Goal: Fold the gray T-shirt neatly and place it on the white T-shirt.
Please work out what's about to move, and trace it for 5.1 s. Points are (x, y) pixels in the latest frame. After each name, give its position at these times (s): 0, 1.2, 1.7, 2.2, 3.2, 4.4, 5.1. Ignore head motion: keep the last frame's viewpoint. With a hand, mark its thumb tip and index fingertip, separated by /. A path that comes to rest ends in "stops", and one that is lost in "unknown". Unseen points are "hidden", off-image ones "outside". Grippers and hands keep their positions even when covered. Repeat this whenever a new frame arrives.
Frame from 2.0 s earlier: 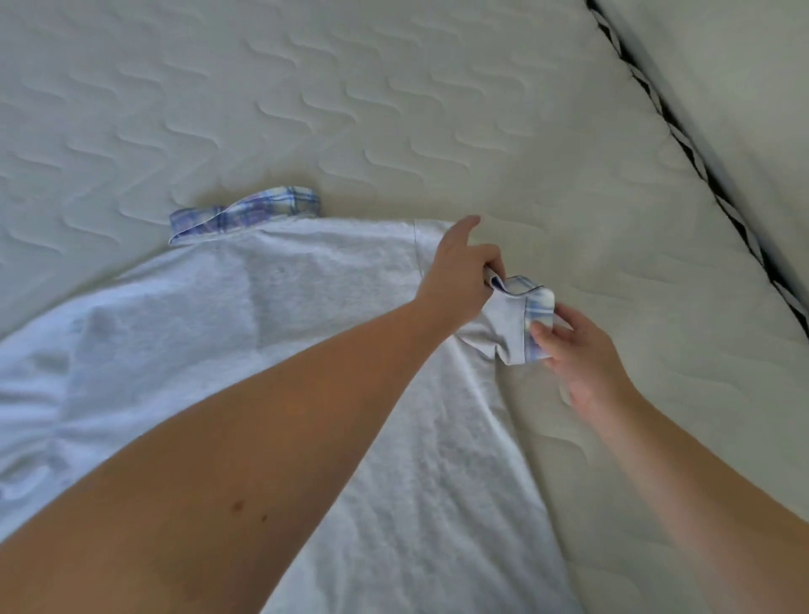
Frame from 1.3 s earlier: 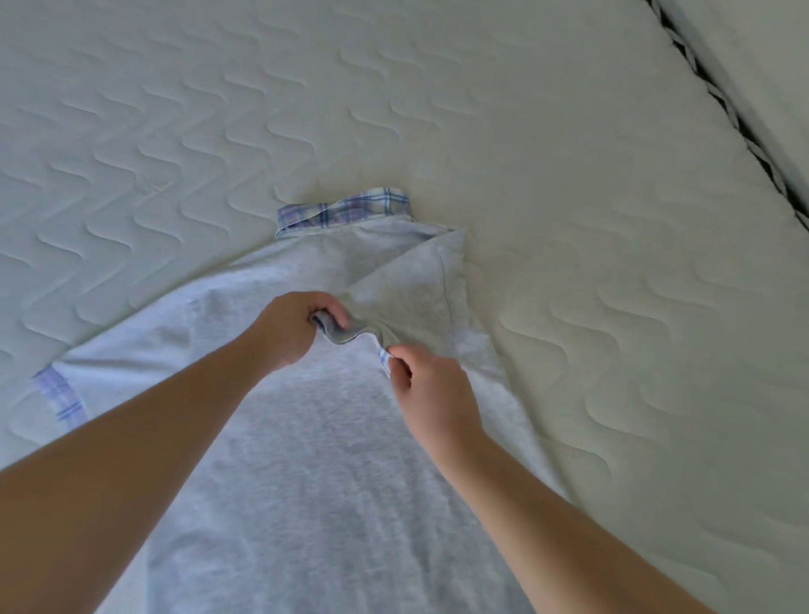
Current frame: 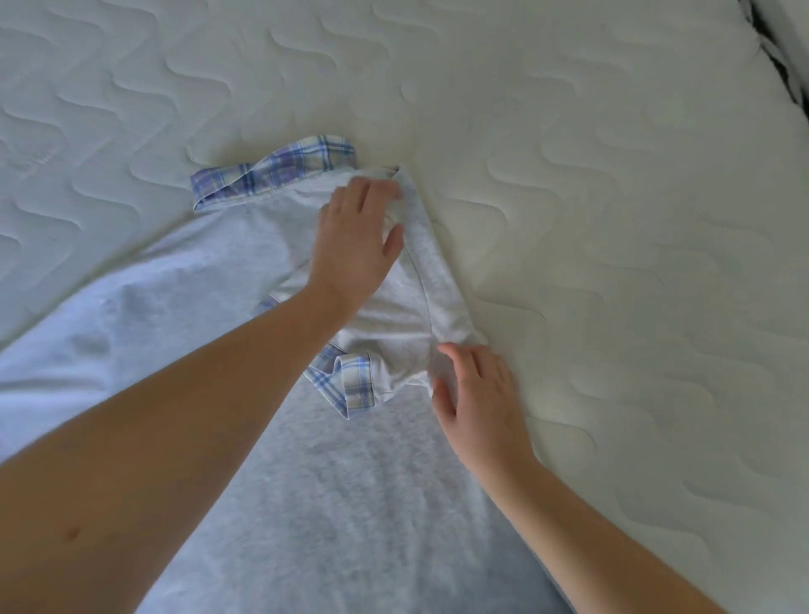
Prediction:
gray T-shirt with plaid collar and cuffs: (316, 475) (303, 502) (295, 483) (281, 484) (288, 477) (290, 475) (319, 447)
left hand: (396, 229)/(394, 200) (323, 376)/(358, 324) (404, 439)/(398, 443) (460, 576)/(451, 539) outside (367, 210)/(345, 188) (405, 159)/(406, 166)
right hand: (438, 383)/(444, 351) outside outside outside outside (447, 334)/(457, 304) (437, 272)/(444, 285)

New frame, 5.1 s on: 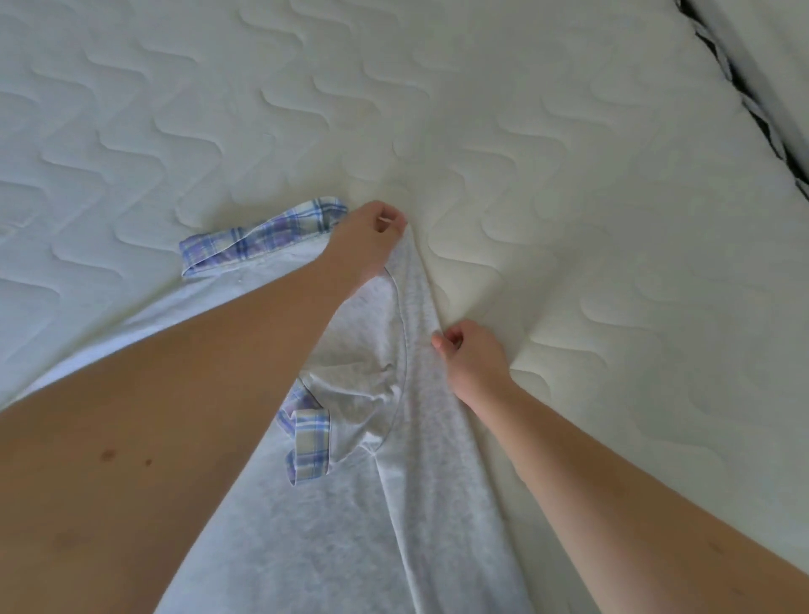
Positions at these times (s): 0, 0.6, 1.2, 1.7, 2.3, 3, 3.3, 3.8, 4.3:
gray T-shirt with plaid collar and cuffs: (316, 532) (314, 541) (300, 556) (293, 552) (289, 564) (302, 572) (309, 570) (297, 560) (290, 588)
left hand: (401, 220)/(403, 226) (368, 226)/(348, 214) (316, 362)/(297, 346) (283, 352)/(253, 355) (245, 345)/(248, 365) (380, 437)/(397, 402) (388, 428)/(402, 411) (412, 438)/(417, 422) (423, 454)/(429, 419)
right hand: (436, 331)/(443, 345) (443, 335)/(446, 346) (424, 343)/(442, 348) (332, 464)/(319, 421) (346, 489)/(326, 482) (441, 379)/(428, 368) (421, 334)/(432, 305) (384, 252)/(386, 254) (405, 262)/(419, 264)

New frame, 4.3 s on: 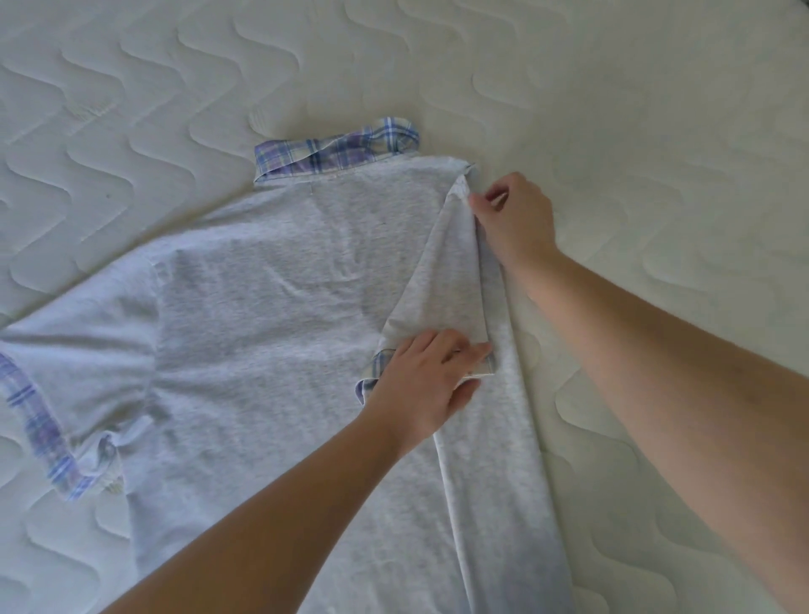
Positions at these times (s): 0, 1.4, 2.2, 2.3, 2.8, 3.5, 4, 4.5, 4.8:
gray T-shirt with plaid collar and cuffs: (335, 481) (344, 496) (300, 455) (295, 458) (283, 459) (357, 446) (365, 440) (374, 440) (382, 438)
left hand: (474, 376)/(482, 347) (98, 449)/(107, 427) outside outside outside/(20, 354) (271, 379)/(295, 352) (184, 231)/(222, 213) (215, 215)/(208, 213) (211, 208)/(209, 207)
right hand: (474, 194)/(486, 200) (367, 379)/(344, 345) (182, 288)/(182, 239) (187, 289)/(183, 239) (202, 254)/(200, 223) (258, 279)/(277, 302) (289, 337)/(314, 325) (335, 334)/(347, 330) (358, 283)/(375, 289)

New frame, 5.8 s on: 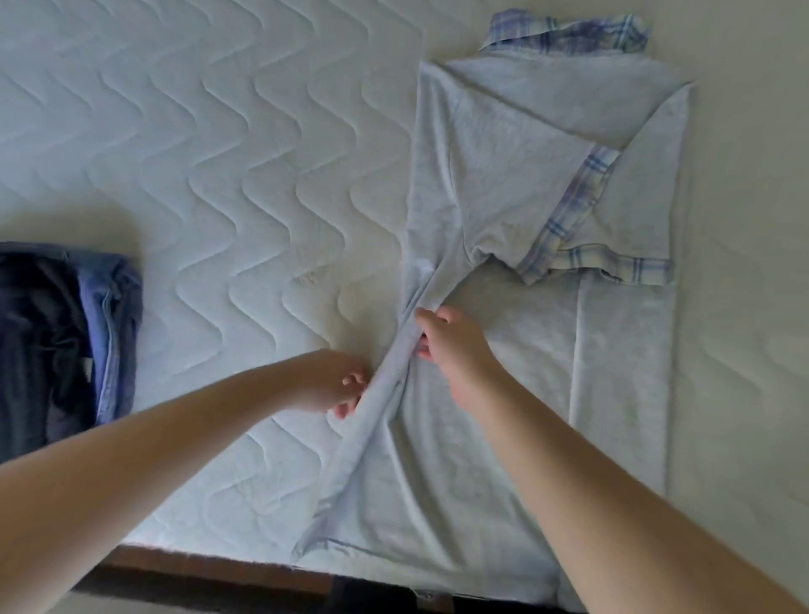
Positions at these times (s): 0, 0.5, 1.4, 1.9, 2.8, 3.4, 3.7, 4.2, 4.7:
gray T-shirt with plaid collar and cuffs: (531, 297) (512, 311) (526, 330) (531, 315) (529, 313) (532, 314) (531, 312) (526, 315) (535, 296)
left hand: (356, 386)/(362, 400) (383, 514)/(353, 519) (368, 561)/(380, 506) (378, 585)/(393, 529) (393, 400)/(385, 390) (412, 469)/(399, 459) (408, 463)/(381, 451) (409, 314)/(424, 301) (451, 201)/(464, 173)
right hand: (417, 315)/(415, 333) (390, 425)/(391, 435) (453, 518)/(443, 511) (440, 564)/(444, 574) (449, 419)/(460, 432) (457, 524)/(485, 543) (466, 532)/(490, 540) (501, 369)/(491, 367) (508, 234)/(502, 239)

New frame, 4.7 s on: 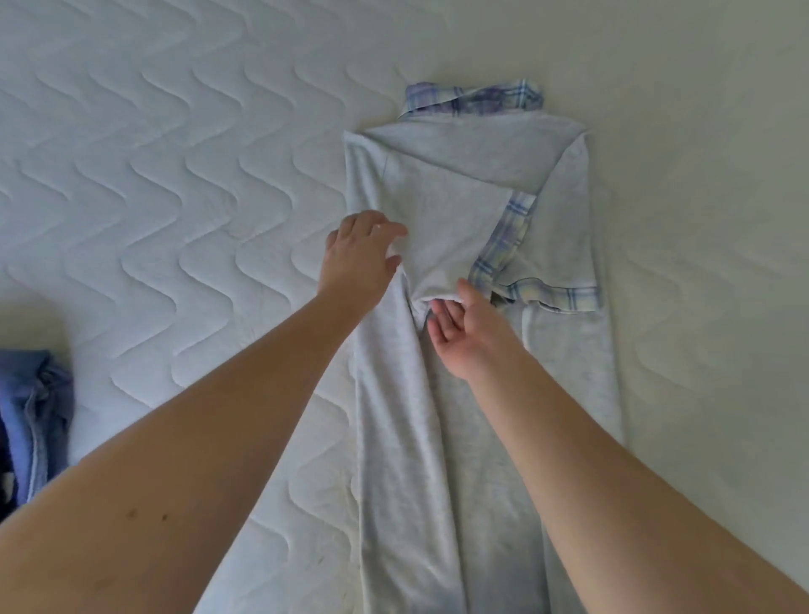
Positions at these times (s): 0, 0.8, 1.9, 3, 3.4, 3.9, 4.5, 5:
left hand: (390, 253)/(399, 226) (401, 183)/(394, 170) (382, 144)/(376, 137) (357, 124)/(351, 120) (355, 157)/(340, 132) (363, 146)/(367, 122) (453, 288)/(466, 273) (479, 285)/(463, 275)
right hand: (447, 279)/(443, 284) (485, 218)/(477, 244) (514, 162)/(521, 181) (466, 328)/(428, 293) (495, 311)/(483, 276) (493, 328)/(482, 285) (488, 299)/(485, 286) (503, 300)/(492, 318)

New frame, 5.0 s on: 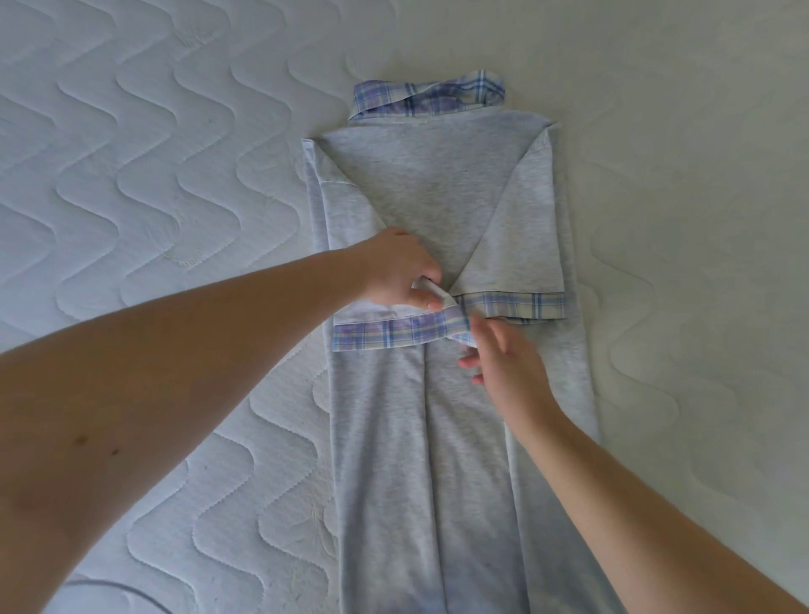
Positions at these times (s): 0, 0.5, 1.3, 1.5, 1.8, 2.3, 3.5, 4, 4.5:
left hand: (445, 301)/(430, 288) (412, 247)/(414, 215) (347, 155)/(353, 127) (291, 135)/(310, 137) (312, 158)/(326, 149) (315, 151)/(312, 149) (353, 336)/(346, 330) (355, 369)/(346, 375) (351, 431)/(355, 437)
right hand: (469, 319)/(460, 336) (484, 300)/(497, 346) (431, 292)/(441, 251) (432, 293)/(442, 252) (435, 294)/(443, 250) (436, 296)/(442, 249) (541, 365)/(580, 331) (561, 389)/(584, 415) (571, 471)/(576, 467)

